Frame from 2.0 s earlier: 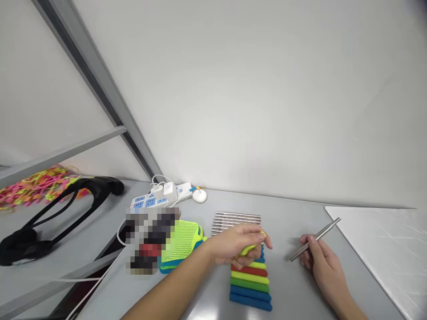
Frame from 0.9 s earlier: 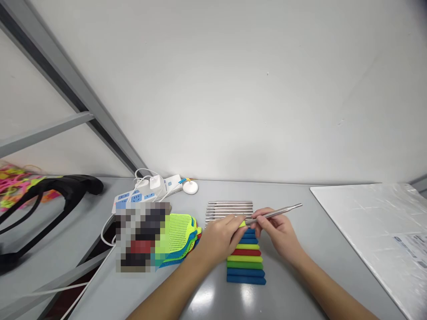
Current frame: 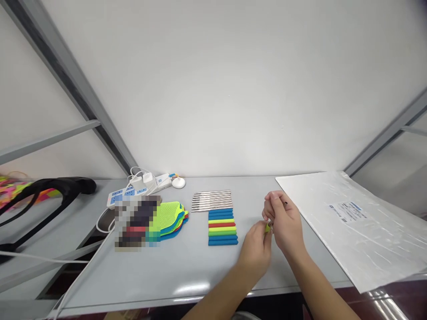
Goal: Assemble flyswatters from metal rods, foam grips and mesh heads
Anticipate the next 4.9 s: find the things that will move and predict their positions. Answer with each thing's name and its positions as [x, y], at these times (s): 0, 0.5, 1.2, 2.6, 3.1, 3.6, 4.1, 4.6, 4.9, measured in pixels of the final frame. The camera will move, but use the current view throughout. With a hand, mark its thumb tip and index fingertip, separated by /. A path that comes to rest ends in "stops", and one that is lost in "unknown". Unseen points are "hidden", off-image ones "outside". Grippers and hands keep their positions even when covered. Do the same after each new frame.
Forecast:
telescopic metal rod: [276, 213] [279, 214] [273, 226] hidden [256, 188] [261, 185] [253, 195] [238, 202] [233, 204]
neon yellow foam grip: [268, 229] [265, 239] [258, 234] hidden [253, 202] [257, 199] [260, 201] [249, 207] [244, 208]
neon yellow mesh head: [166, 215] [166, 215] [166, 215] [195, 190] [231, 194] [233, 190] [214, 179] [196, 186] [203, 191]
left hand: [269, 230]/[275, 232] [246, 243]/[247, 233] [178, 230]/[180, 227] [181, 203]/[196, 195] [222, 206]/[236, 202] [227, 193]/[218, 185] [227, 182]/[235, 182] [214, 191]/[215, 185] [218, 197]/[224, 193]
right hand: [274, 193]/[267, 202] [270, 204]/[263, 215] [257, 220]/[255, 233] unknown

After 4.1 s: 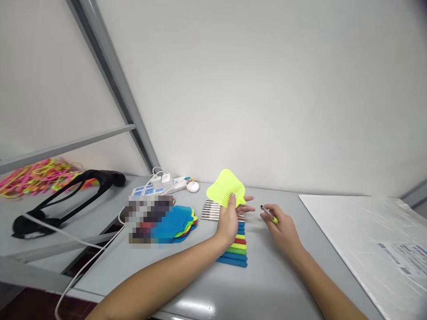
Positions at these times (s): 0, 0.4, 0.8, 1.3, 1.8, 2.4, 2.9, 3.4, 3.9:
telescopic metal rod: [267, 212] [249, 217] [244, 219] [241, 220] [247, 226] [249, 217] [245, 226] [246, 225] [248, 223]
neon yellow foam grip: [276, 220] [262, 226] [256, 226] [253, 226] hidden hidden hidden hidden hidden
neon yellow mesh head: [225, 188] [204, 198] [212, 201] [210, 198] [213, 203] [216, 199] [212, 206] [215, 201] [211, 203]
left hand: [239, 194]/[247, 194] [223, 202]/[225, 195] [227, 209]/[234, 205] [223, 205]/[229, 201] [231, 214]/[244, 216] [232, 215]/[235, 207] [228, 214]/[239, 215] [232, 210]/[243, 214] [235, 214]/[243, 215]
right hand: [263, 212]/[263, 210] [253, 222]/[252, 217] [250, 225]/[248, 227] [248, 225]/[245, 228] [250, 231]/[248, 235] [254, 224]/[249, 216] [249, 230]/[240, 225] [250, 230]/[242, 227] [252, 228]/[251, 226]

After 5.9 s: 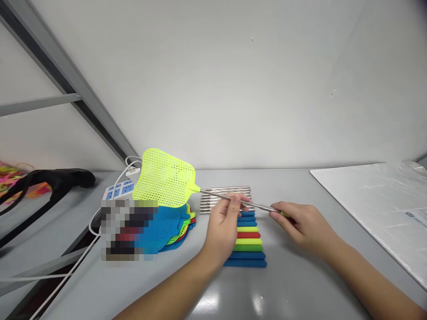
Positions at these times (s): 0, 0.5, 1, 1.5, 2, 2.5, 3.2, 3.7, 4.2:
telescopic metal rod: [240, 201] [233, 214] [228, 217] [226, 187] [219, 185] [219, 205] [213, 178] [203, 189] [195, 209]
neon yellow foam grip: [285, 214] [298, 217] [314, 219] [344, 190] [337, 194] [330, 199] [352, 187] [341, 185] [333, 204]
neon yellow mesh head: [165, 179] [158, 201] [136, 223] [98, 186] [86, 173] [107, 180] [113, 149] [66, 175] [56, 192]
left hand: [236, 195]/[247, 201] [257, 212]/[258, 231] [247, 208]/[236, 228] [202, 174]/[191, 198] [164, 164]/[171, 190] [225, 192]/[223, 217] [185, 162]/[182, 182] [207, 177]/[206, 198] [237, 195]/[232, 219]
right hand: [274, 214]/[274, 219] [268, 222]/[264, 215] [266, 219]/[269, 224] [297, 189]/[298, 196] [300, 191]/[300, 194] [278, 205]/[282, 210] [300, 187]/[307, 193] [295, 191]/[295, 189] [274, 210]/[274, 211]

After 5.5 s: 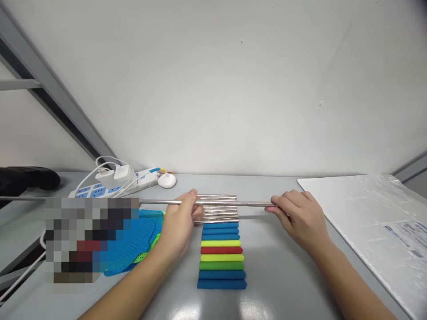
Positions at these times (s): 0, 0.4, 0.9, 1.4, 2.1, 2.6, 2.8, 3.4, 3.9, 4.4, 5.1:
telescopic metal rod: [163, 202] [163, 191] [164, 206] [159, 210] [159, 219] [168, 200] [181, 196] [208, 197] [209, 211] [213, 210] [226, 219]
neon yellow foam grip: hidden hidden hidden [280, 209] [271, 216] [298, 203] [308, 199] [311, 202] [279, 217] [276, 218] [275, 225]
neon yellow mesh head: hidden hidden hidden hidden hidden [7, 186] [14, 193] [65, 190] [98, 205] [109, 203] [143, 209]
left hand: [195, 190]/[187, 213] [182, 182]/[173, 203] [202, 192]/[198, 220] [204, 195]/[200, 221] [206, 199]/[204, 226] [137, 180]/[153, 201] [123, 178]/[138, 189] [139, 181]/[158, 190] [180, 194]/[199, 204] [195, 195]/[214, 208] [169, 193]/[186, 195]
right hand: [272, 205]/[276, 208] [286, 202]/[286, 202] [268, 214]/[268, 214] [278, 213]/[278, 209] [269, 217]/[272, 220] [290, 204]/[301, 210] [297, 198]/[318, 209] [300, 196]/[314, 212] [274, 207]/[286, 224] [267, 211]/[280, 226] [267, 215]/[281, 229]

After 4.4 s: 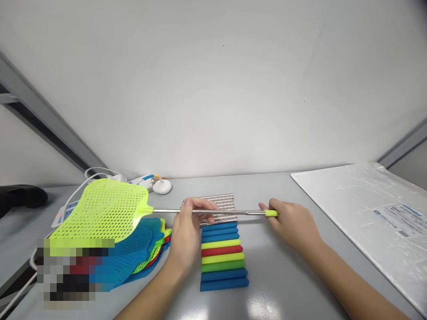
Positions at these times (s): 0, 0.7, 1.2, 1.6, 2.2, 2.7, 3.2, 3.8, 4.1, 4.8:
telescopic metal rod: [210, 212] [223, 219] [221, 222] [220, 229] [217, 226] [199, 213] [228, 251] [256, 312] [245, 257] [236, 240]
neon yellow foam grip: [272, 213] [272, 220] [272, 228] [273, 239] [264, 234] [252, 238] [282, 277] outside outside [276, 268]
neon yellow mesh head: [101, 214] [140, 217] [133, 214] [129, 212] [126, 207] [107, 166] [121, 159] [152, 167] [180, 176] [176, 186]
left hand: [190, 198]/[210, 209] [164, 199]/[182, 199] [163, 201]/[182, 197] [162, 203]/[186, 200] [159, 197]/[182, 195] [138, 157]/[149, 155] [121, 159]/[166, 190] [163, 200]/[197, 252] [198, 195]/[217, 225] [193, 190]/[206, 183]
right hand: [263, 207]/[277, 220] [263, 211]/[277, 223] [261, 218]/[277, 232] [255, 244]/[274, 252] [253, 228]/[266, 238] [241, 238]/[255, 252] [269, 285]/[289, 305] [289, 319]/outside [280, 285]/outside [269, 274]/[265, 276]

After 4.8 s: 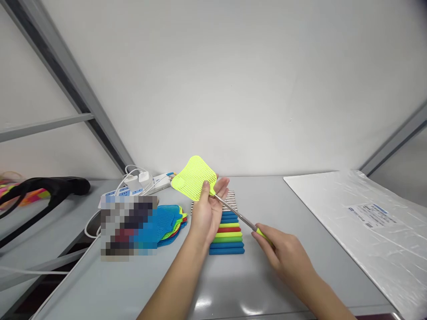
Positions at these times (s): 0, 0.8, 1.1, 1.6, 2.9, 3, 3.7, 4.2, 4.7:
telescopic metal rod: [236, 212] [256, 192] [275, 204] [267, 202] hidden hidden hidden hidden hidden
neon yellow foam grip: [262, 234] [263, 213] [280, 213] hidden hidden hidden [290, 240] stops
neon yellow mesh head: [194, 179] [242, 164] [267, 187] [262, 187] stops
telescopic metal rod: [218, 193] [218, 193] [218, 193] [218, 193] [211, 192] [212, 182] [265, 209] [264, 206] [263, 205]
blue foam grip: [227, 252] [227, 252] [227, 252] [227, 252] hidden hidden hidden [238, 244] [246, 258]
left hand: [208, 180]/[216, 176] [213, 178]/[222, 184] [212, 160]/[213, 164] [240, 239]/[232, 242] [260, 273]/[240, 264] [254, 258]/[237, 257] [248, 261]/[237, 261] [245, 260]/[238, 254] [250, 272]/[244, 261]
right hand: [256, 234]/[255, 240] [262, 206]/[256, 207] [282, 216]/[280, 211] [260, 208]/[264, 202] [211, 191]/[213, 193] [213, 183]/[215, 184] [257, 196]/[257, 202] [256, 196]/[258, 205] [255, 197]/[259, 207]

